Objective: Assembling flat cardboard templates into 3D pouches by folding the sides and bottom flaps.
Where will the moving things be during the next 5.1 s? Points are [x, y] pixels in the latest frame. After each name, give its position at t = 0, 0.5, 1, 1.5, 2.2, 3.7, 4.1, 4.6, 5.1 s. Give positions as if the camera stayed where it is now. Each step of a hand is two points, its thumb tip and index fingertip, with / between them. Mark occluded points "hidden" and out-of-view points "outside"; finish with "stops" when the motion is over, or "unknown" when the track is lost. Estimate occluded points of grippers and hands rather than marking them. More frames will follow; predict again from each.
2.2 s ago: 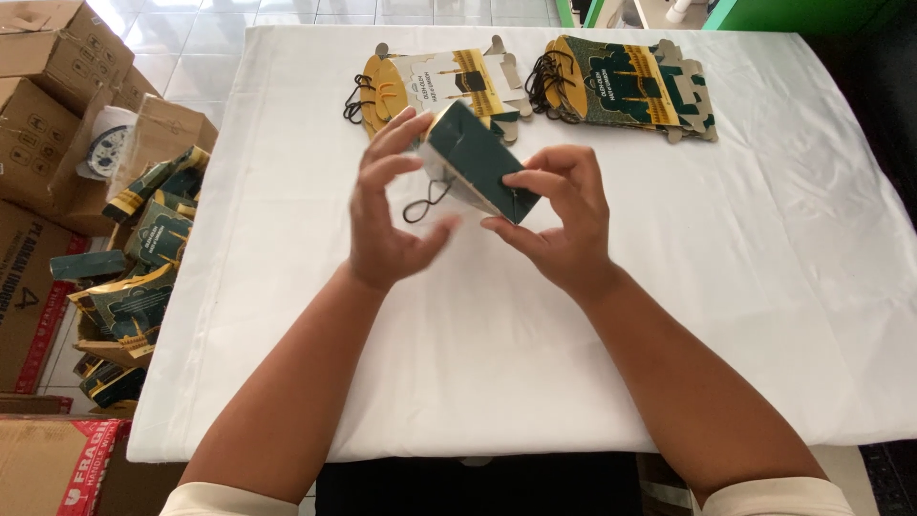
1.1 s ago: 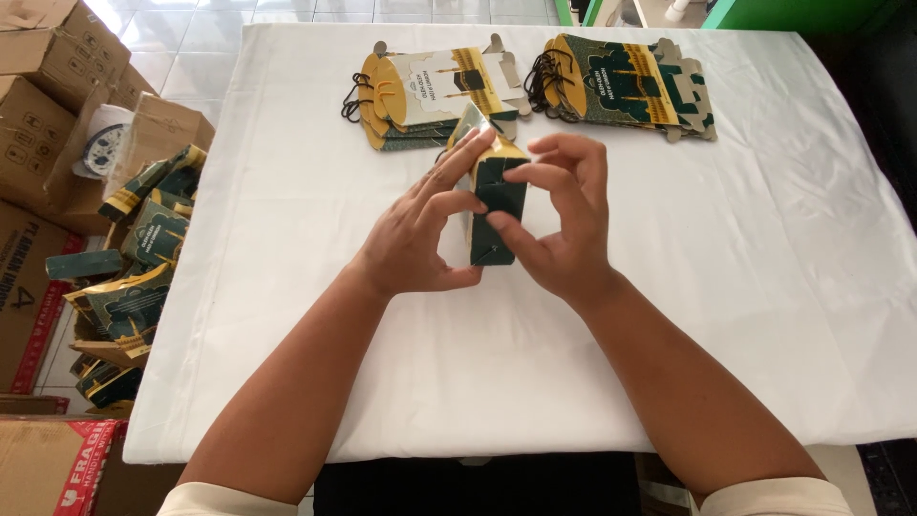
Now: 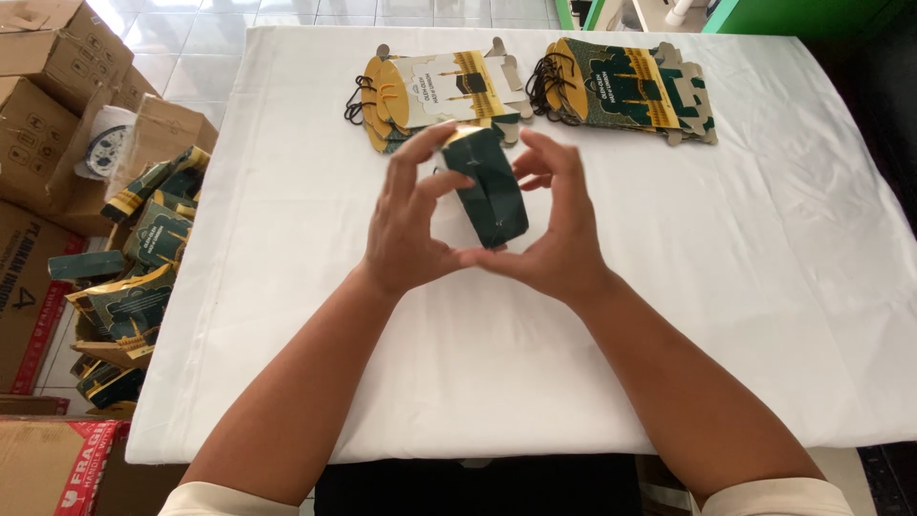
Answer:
green and gold cardboard pouch: [481, 186] [481, 198] [481, 201] [484, 172] [513, 143] [490, 196] [488, 190] [481, 192] [480, 196]
left hand: [511, 264]/[469, 187] [482, 239]/[453, 171] [487, 258]/[461, 189] [466, 200]/[447, 162] [476, 193]/[425, 135] [502, 241]/[455, 148] [511, 241]/[454, 138] [485, 209]/[462, 159] [470, 201]/[468, 186]
right hand: [459, 256]/[530, 133] [496, 224]/[520, 153] [497, 229]/[502, 187] [504, 210]/[543, 146] [550, 159]/[565, 119] [593, 214]/[593, 184] [540, 206]/[531, 163] [516, 190]/[512, 159] [504, 201]/[492, 181]

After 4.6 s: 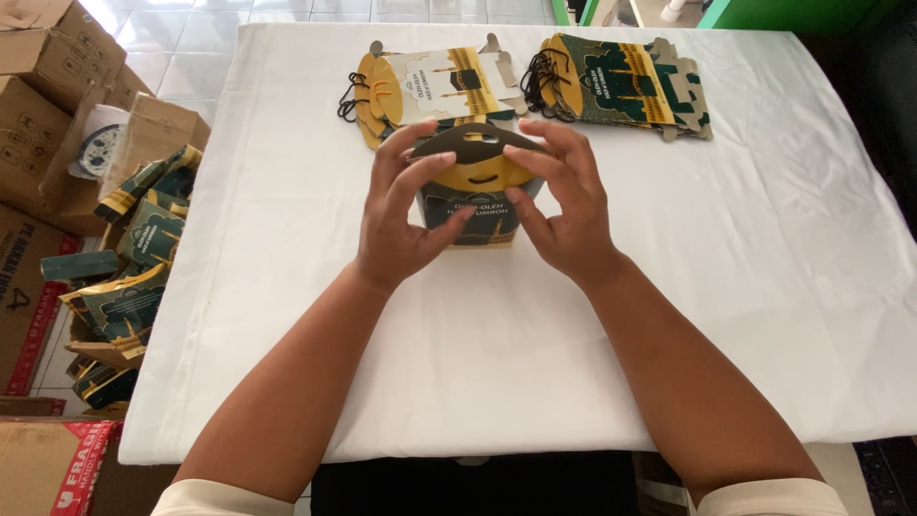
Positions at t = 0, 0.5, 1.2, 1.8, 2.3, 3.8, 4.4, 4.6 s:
green and gold cardboard pouch: [474, 189] [474, 193] [476, 192] [476, 175] [488, 185] [496, 190] [38, 173] outside
left hand: [479, 206]/[454, 156] [463, 198]/[461, 183] [452, 185]/[430, 176] [481, 228]/[456, 144] [480, 207]/[477, 156] [487, 245]/[466, 157] [45, 201]/outside [7, 217]/outside
right hand: [509, 187]/[505, 156] [498, 198]/[485, 178] [512, 178]/[515, 157] [478, 228]/[498, 143] [522, 183]/[505, 165] [535, 164]/[538, 160] [506, 186]/[468, 190] [489, 200]/[459, 217]

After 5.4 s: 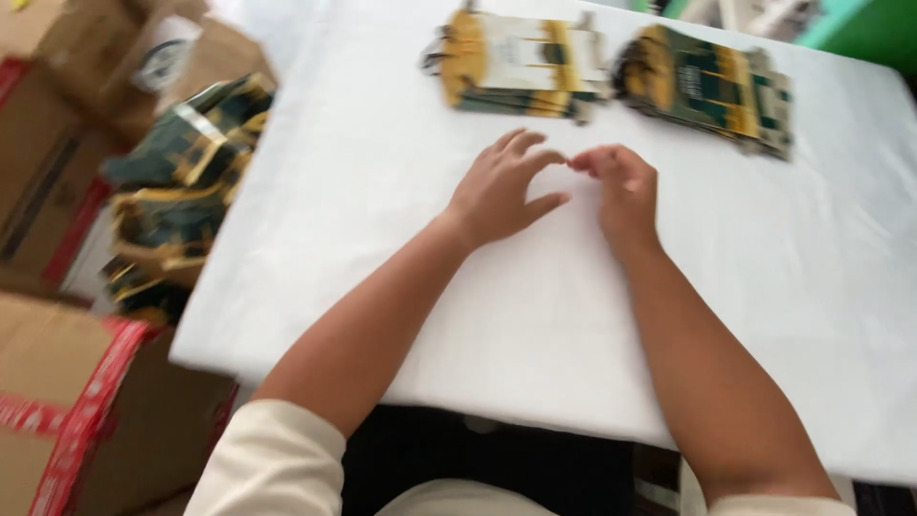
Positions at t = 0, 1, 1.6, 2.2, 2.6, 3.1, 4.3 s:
green and gold cardboard pouch: [705, 83] [756, 93] [506, 129] [538, 166] [537, 153] [548, 141] [553, 171]
left hand: [561, 198]/[563, 161] [561, 205]/[558, 174] [495, 104]/[492, 95] [546, 170]/[528, 149] [583, 204]/[569, 96] [572, 170]/[555, 87] [549, 183]/[572, 158]
right hand: [594, 147]/[575, 160] [760, 125]/[776, 123] [572, 169]/[581, 151] [588, 170]/[608, 175] [599, 164]/[631, 187] [601, 179]/[632, 192] [593, 191]/[586, 166]

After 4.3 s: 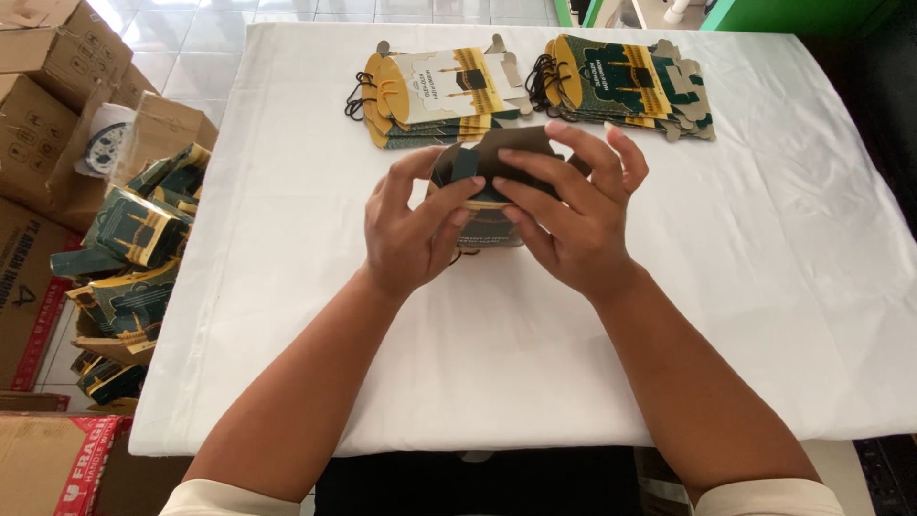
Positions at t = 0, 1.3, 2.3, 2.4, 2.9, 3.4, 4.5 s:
green and gold cardboard pouch: [490, 189] [480, 171] [498, 175] stops
left hand: [464, 211]/[483, 183] [473, 200]/[486, 169] [492, 238]/[502, 192] [491, 237]/[499, 188] [488, 240]/[489, 214] [490, 242]/[489, 218] [489, 220]/[472, 164]
right hand: [502, 212]/[496, 188] [492, 218]/[505, 178] [506, 236]/[512, 196] [507, 231]/[502, 197] [501, 223]/[498, 182] [497, 230]/[491, 219] [535, 164]/[525, 143]

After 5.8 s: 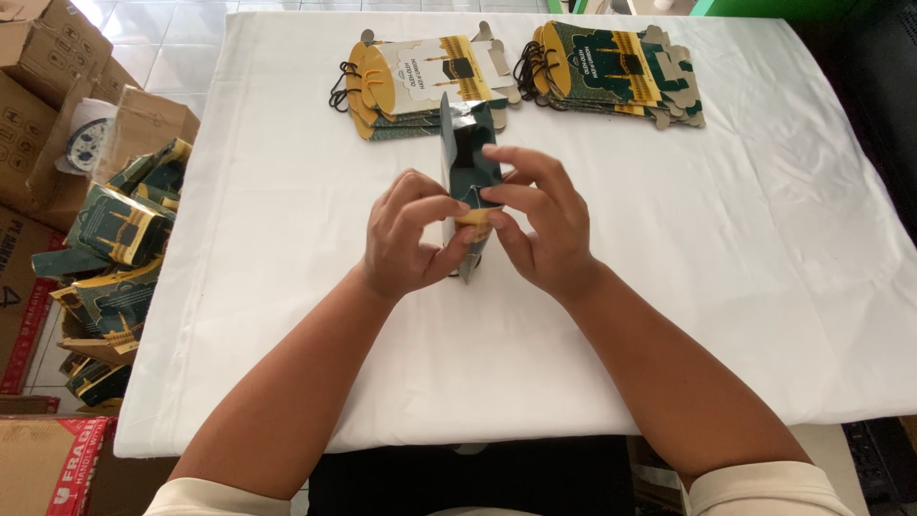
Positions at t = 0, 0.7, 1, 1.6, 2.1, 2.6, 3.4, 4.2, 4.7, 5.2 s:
green and gold cardboard pouch: [471, 181] [474, 174] [473, 159] [495, 182] [491, 183] [491, 181] [491, 178] [488, 177] [477, 168] [465, 175]
left hand: [473, 230]/[466, 207] [488, 239]/[455, 210] [471, 196]/[430, 164] [461, 205]/[458, 179] [478, 209]/[442, 206] [477, 210]/[443, 204] [476, 208]/[444, 202] [478, 207]/[441, 198] [454, 182]/[461, 137] [465, 188]/[470, 169]
right hand: [490, 214]/[485, 194] [489, 235]/[464, 201] [505, 242]/[495, 158] [478, 192]/[480, 170] [482, 179]/[496, 187] [489, 179]/[495, 189] [489, 191]/[505, 204] [486, 190]/[500, 195] [543, 174]/[492, 149] [480, 191]/[473, 158]

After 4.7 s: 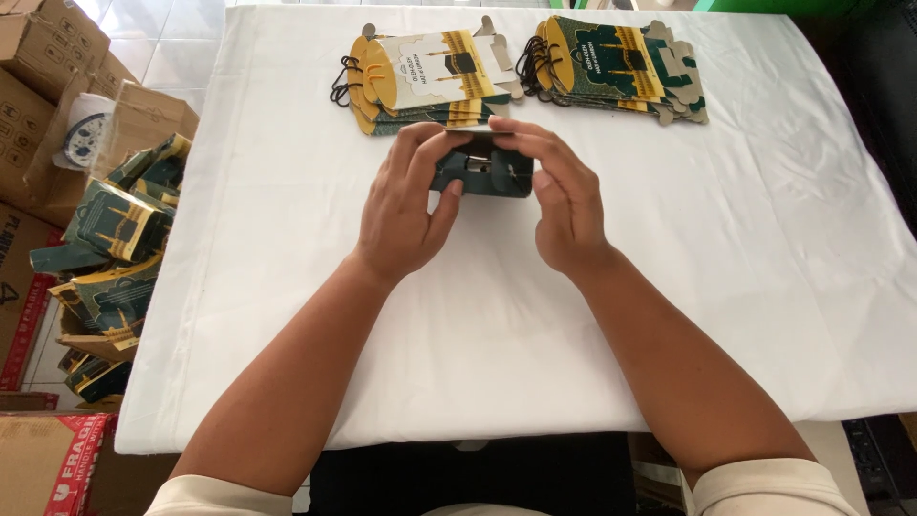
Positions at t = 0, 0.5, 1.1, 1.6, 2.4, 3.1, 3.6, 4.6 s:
green and gold cardboard pouch: [480, 163] [468, 171] [470, 171] [453, 163] [476, 147] [462, 158] [499, 202] [491, 187]
left hand: [456, 177]/[464, 132] [468, 184]/[473, 165] [479, 193]/[478, 181] [460, 176]/[459, 179] [446, 171]/[437, 144] [488, 256]/[454, 150] [506, 266]/[494, 217] [498, 240]/[459, 195]
right hand: [547, 170]/[495, 144] [482, 187]/[475, 154] [482, 185]/[486, 167] [480, 192]/[479, 161] [512, 166]/[520, 133] [501, 223]/[488, 168] [543, 167]/[531, 156] [501, 182]/[515, 143]

